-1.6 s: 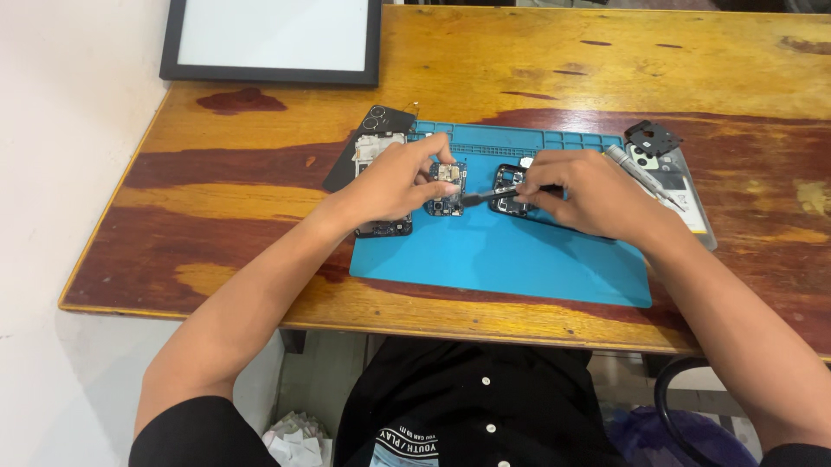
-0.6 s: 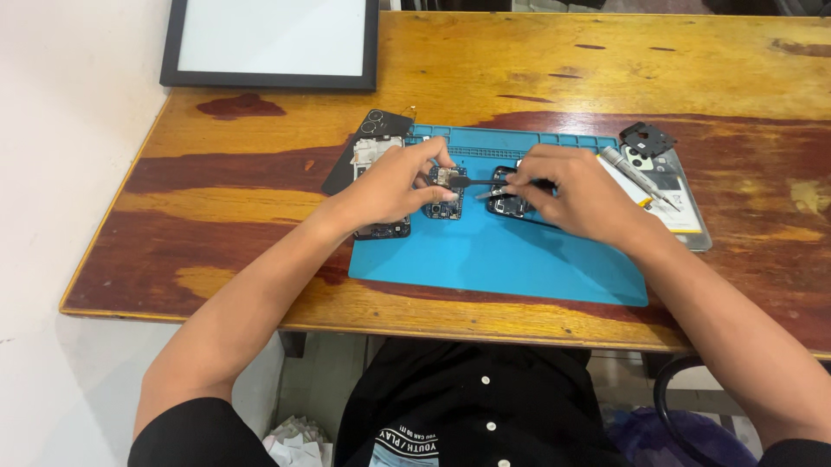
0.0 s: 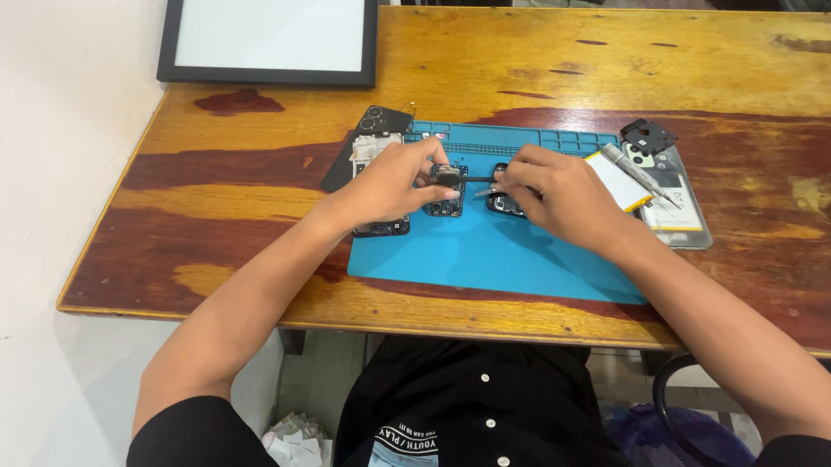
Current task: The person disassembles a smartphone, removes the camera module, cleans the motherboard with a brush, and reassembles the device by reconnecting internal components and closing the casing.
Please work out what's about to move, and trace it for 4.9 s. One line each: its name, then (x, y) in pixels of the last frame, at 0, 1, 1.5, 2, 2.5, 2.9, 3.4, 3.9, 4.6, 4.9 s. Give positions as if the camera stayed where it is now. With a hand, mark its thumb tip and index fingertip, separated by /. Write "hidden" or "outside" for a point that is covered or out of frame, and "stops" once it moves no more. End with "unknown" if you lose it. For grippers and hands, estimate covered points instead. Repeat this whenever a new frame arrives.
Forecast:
black cleaning brush: (496, 179) (506, 179) (512, 200) (505, 204) (506, 204) (498, 216) (519, 244) (506, 249) (506, 242) (512, 252)
left hand: (455, 195)/(442, 170) (461, 202)/(447, 176) (458, 177)/(442, 177) (458, 181)/(440, 179) (458, 182)/(440, 181) (460, 182)/(442, 179) (460, 184)/(444, 178) (466, 194)/(452, 176) (460, 195)/(458, 153) (461, 179)/(448, 150)
right hand: (506, 190)/(502, 183) (519, 192)/(515, 185) (522, 213)/(517, 206) (515, 213)/(511, 211) (513, 216)/(509, 211) (509, 227)/(503, 221) (504, 275)/(494, 227) (479, 291)/(469, 220) (503, 264)/(509, 247) (507, 273)/(512, 247)

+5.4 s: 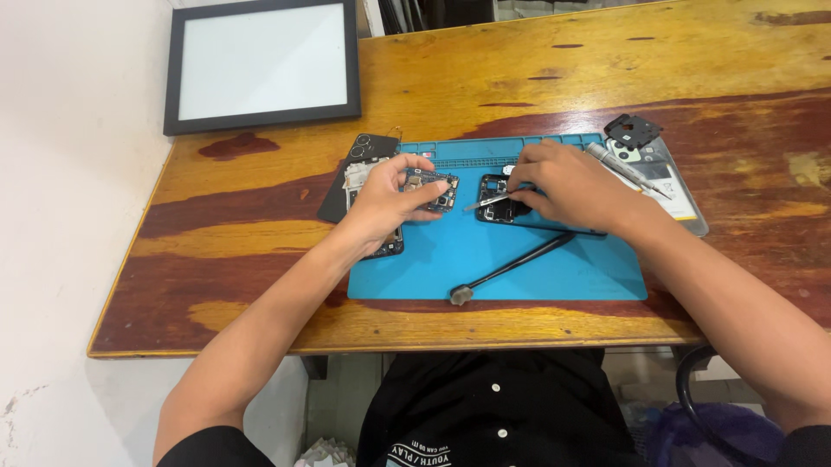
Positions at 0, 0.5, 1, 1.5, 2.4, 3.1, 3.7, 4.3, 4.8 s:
phone motherboard: (432, 192) (431, 194) (431, 195) (433, 196) (436, 194) (430, 168) (473, 197) (491, 172) (491, 163)
thin metal pry tool: (510, 196) (523, 176) (503, 186) (504, 186) (528, 183) (528, 186) (533, 189) stops
left hand: (443, 184)/(435, 171) (444, 180)/(440, 175) (444, 181)/(448, 175) (446, 181)/(449, 177) (440, 187)/(447, 172) (421, 169)/(416, 138) (463, 209)/(462, 171) (404, 187)/(357, 178) (410, 192)/(359, 141)
right hand: (519, 199)/(515, 191) (525, 184)/(522, 176) (515, 191)/(492, 177) (516, 192)/(498, 179) (536, 183)/(525, 173) (527, 194)/(520, 175) (479, 241)/(481, 173) (495, 203)/(499, 149) (498, 194)/(498, 141)

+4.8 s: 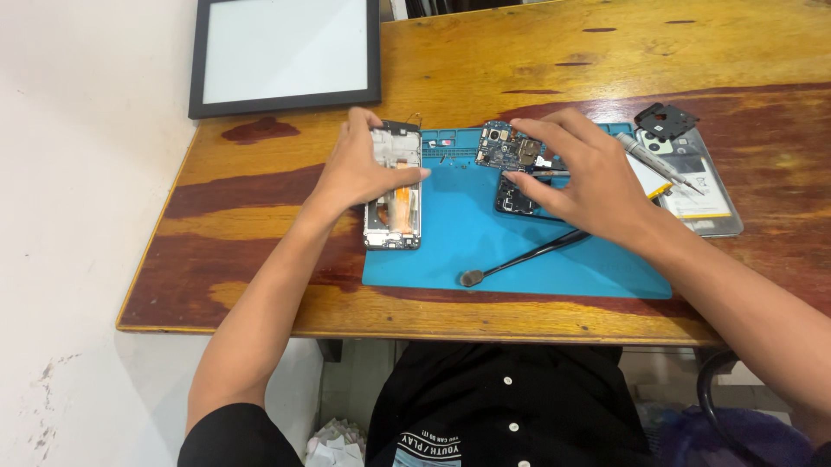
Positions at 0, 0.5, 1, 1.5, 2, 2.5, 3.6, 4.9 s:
phone motherboard: (508, 147) (509, 146) (521, 130) (525, 129) (511, 137) (499, 142) (480, 181) (463, 161)
phone midframe with orange flex cable: (393, 189) (396, 196) (417, 188) (391, 152) (449, 207) (464, 228) stops
left hand: (425, 176)/(376, 123) (428, 168)/(391, 126) (440, 179)/(434, 133) (393, 115)/(400, 105) (468, 172)/(463, 137) (492, 214)/(485, 148) (467, 167)/(480, 159) (438, 154)/(447, 149)
right hand: (513, 179)/(516, 124) (512, 177)/(517, 121) (514, 168)/(536, 114) (520, 167)/(536, 119) (510, 174)/(529, 123) (497, 181)/(520, 127) (492, 223)/(488, 158) (494, 201)/(511, 183)

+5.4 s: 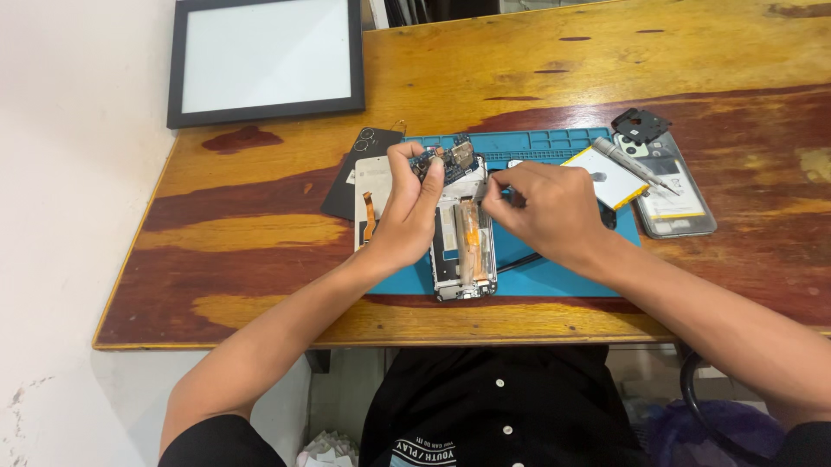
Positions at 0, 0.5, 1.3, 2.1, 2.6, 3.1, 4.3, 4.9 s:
phone motherboard: (445, 161) (454, 177) (454, 183) (454, 184) (453, 190) (454, 191) (447, 190) (447, 188)
left hand: (436, 165)/(430, 155) (445, 168)/(446, 163) (444, 170)/(443, 165) (440, 170)/(445, 175) (442, 179)/(444, 162) (445, 181)/(447, 157) (456, 188)/(451, 158) (459, 188)/(457, 162)
right hand: (489, 183)/(498, 182) (491, 181)/(490, 186) (491, 179)/(490, 178) (491, 184)/(490, 180) (490, 186)/(488, 178) (490, 189)/(479, 174) (495, 181)/(485, 165) (492, 195)/(484, 194)

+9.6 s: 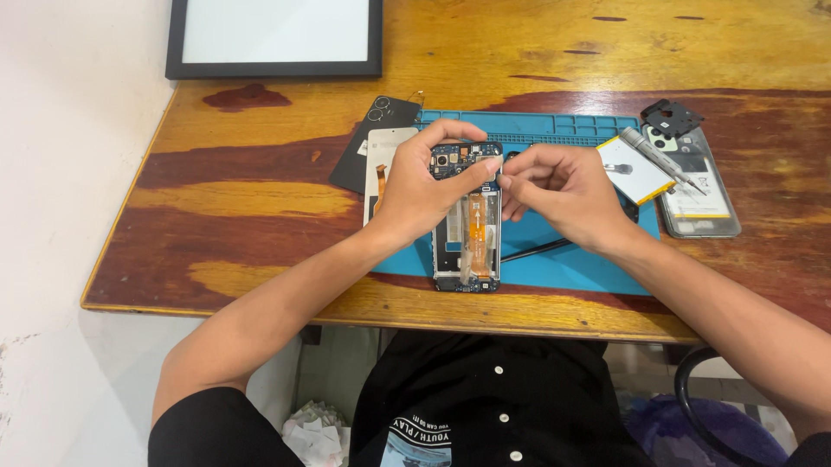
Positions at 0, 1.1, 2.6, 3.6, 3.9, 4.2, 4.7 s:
left hand: (494, 166)/(486, 142) (498, 173)/(485, 141) (500, 170)/(513, 151) (500, 167)/(513, 140) (499, 169)/(506, 143) stops
right hand: (508, 181)/(503, 181) (508, 184)/(503, 184) (524, 170)/(512, 178) stops

